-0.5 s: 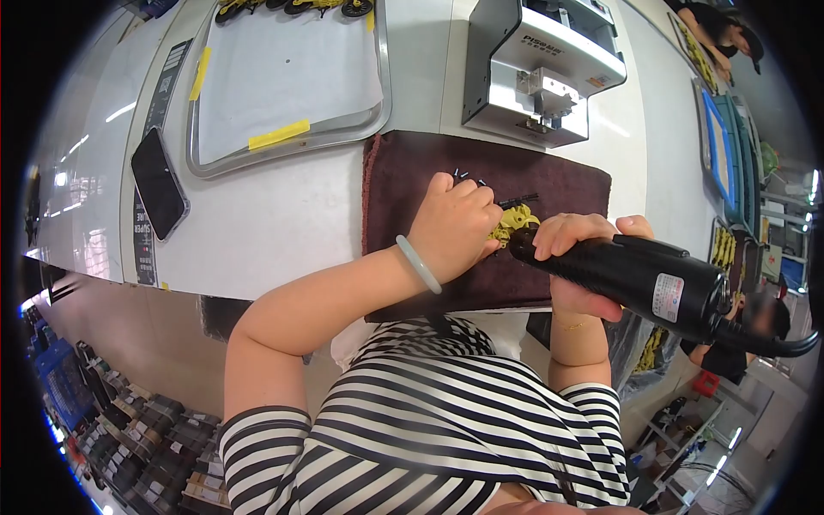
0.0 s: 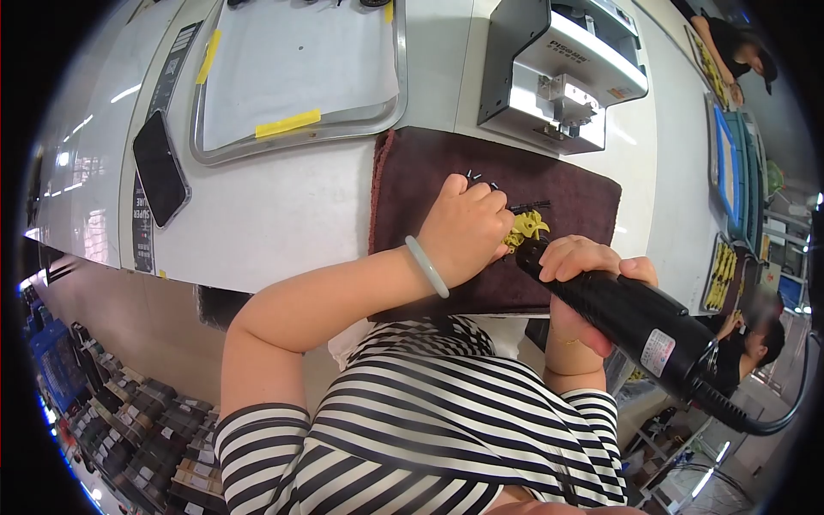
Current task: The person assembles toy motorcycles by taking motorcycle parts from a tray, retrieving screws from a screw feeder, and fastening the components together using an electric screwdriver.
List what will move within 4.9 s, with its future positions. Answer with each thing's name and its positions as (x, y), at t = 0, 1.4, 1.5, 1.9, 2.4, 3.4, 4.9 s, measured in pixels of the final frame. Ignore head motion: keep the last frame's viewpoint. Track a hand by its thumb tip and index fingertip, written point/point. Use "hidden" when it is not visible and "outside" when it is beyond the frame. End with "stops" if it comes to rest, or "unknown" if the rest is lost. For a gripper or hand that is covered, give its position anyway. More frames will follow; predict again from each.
black electric screwdriver: (618, 315) (650, 288) (636, 289) (608, 297) (586, 320) (706, 155) (684, 332)
yellow toy motorcycle: (515, 225) (510, 231) (505, 230) (504, 229) (509, 227) (525, 236) (528, 248)
left hand: (498, 252)/(504, 226) (478, 250)/(506, 223) (476, 248)/(504, 226) (476, 241)/(497, 230) (477, 242)/(496, 230) (485, 249)/(506, 218) (526, 197)/(526, 215)
right hand: (596, 376)/(632, 259) (663, 369)/(682, 198) (648, 368)/(667, 199) (604, 380)/(634, 218) (568, 386)/(587, 233) (734, 200)/(718, 98) (690, 437)/(774, 312)

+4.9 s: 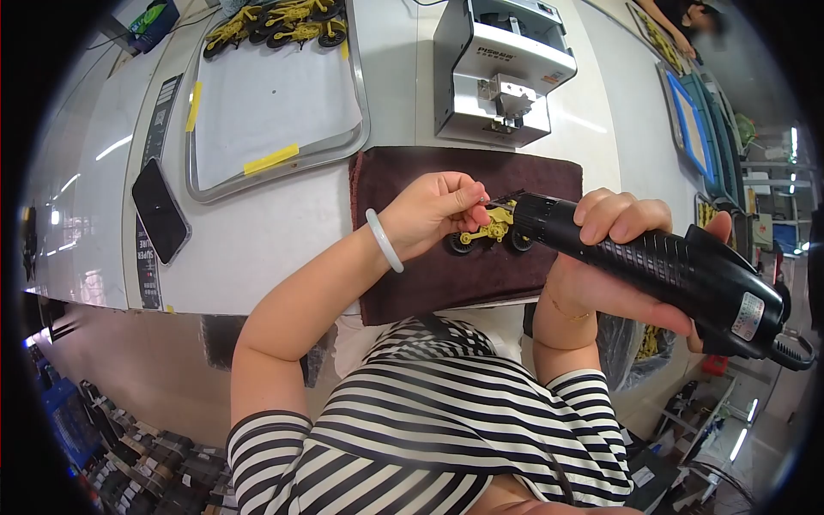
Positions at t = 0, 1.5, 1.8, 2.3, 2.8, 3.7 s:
black electric screwdriver: (644, 261) (630, 214) (582, 173) (553, 152) (547, 152) (629, 230)
left hand: (478, 184)/(482, 200) (467, 205)/(470, 187) (462, 226)/(465, 206) (461, 224)/(465, 196) unknown
right hand: (683, 362)/(733, 217) (678, 287)/(663, 136) (602, 224)/(577, 108) (554, 197)/(532, 105) (544, 197)/(508, 116) (663, 234)/(651, 205)

